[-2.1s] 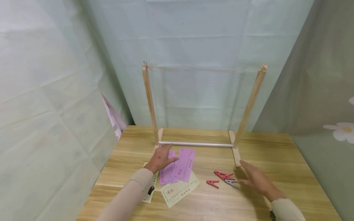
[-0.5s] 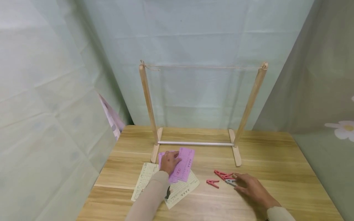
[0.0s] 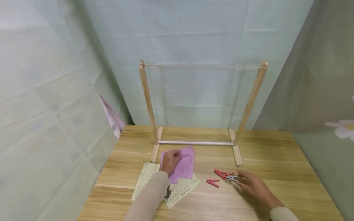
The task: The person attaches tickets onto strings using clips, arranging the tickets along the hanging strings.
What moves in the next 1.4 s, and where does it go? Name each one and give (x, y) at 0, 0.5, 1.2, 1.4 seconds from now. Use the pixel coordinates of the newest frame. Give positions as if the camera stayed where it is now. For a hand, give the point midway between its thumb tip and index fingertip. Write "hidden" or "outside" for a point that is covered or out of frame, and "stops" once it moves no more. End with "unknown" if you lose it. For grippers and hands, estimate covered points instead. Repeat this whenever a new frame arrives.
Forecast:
pink paper ticket: (184, 163) (183, 161) (179, 157) (177, 155)
gray clothespin: (232, 179) (233, 173) (235, 163) (234, 158)
left hand: (175, 155) (174, 154) (171, 147) (169, 145)
right hand: (232, 179) (232, 172) (232, 160) (232, 156)

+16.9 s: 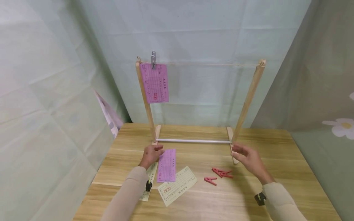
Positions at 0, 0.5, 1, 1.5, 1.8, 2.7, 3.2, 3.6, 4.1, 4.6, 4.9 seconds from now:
pink paper ticket: (167, 165) (167, 165) (167, 165) (167, 165) (167, 165) (167, 164) (167, 163) (167, 163) (169, 157) (170, 148) (171, 144)
red clothespin: (217, 171) (217, 171) (217, 171) (217, 171) (217, 171) (217, 165) (219, 161) (221, 158) (223, 153) (226, 149) (229, 148)
left hand: (157, 149) (156, 151) (156, 151) (157, 151) (157, 151) (157, 151) (158, 149) (158, 147) (159, 141) (159, 139) (159, 136)
right hand: (226, 150) (223, 158) (220, 164) (215, 169) (213, 173) (214, 167) (217, 160) (220, 156) (222, 149) (224, 144) (226, 140)

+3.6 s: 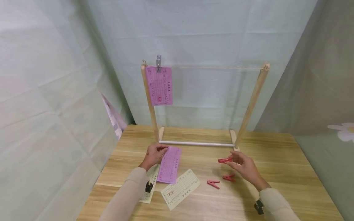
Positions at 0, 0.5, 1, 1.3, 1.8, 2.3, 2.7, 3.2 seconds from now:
pink paper ticket: (170, 165) (172, 158) (173, 150) (175, 146) (175, 141) (177, 133) (179, 127) (181, 123)
red clothespin: (224, 161) (227, 156) (230, 152) (232, 150) (232, 145) (232, 139) (230, 135) (230, 126)
left hand: (162, 149) (163, 143) (163, 141) (162, 138) (163, 132) (163, 126) (164, 121) (167, 115)
right hand: (223, 158) (226, 151) (227, 146) (229, 143) (228, 139) (227, 133) (226, 131) (225, 123)

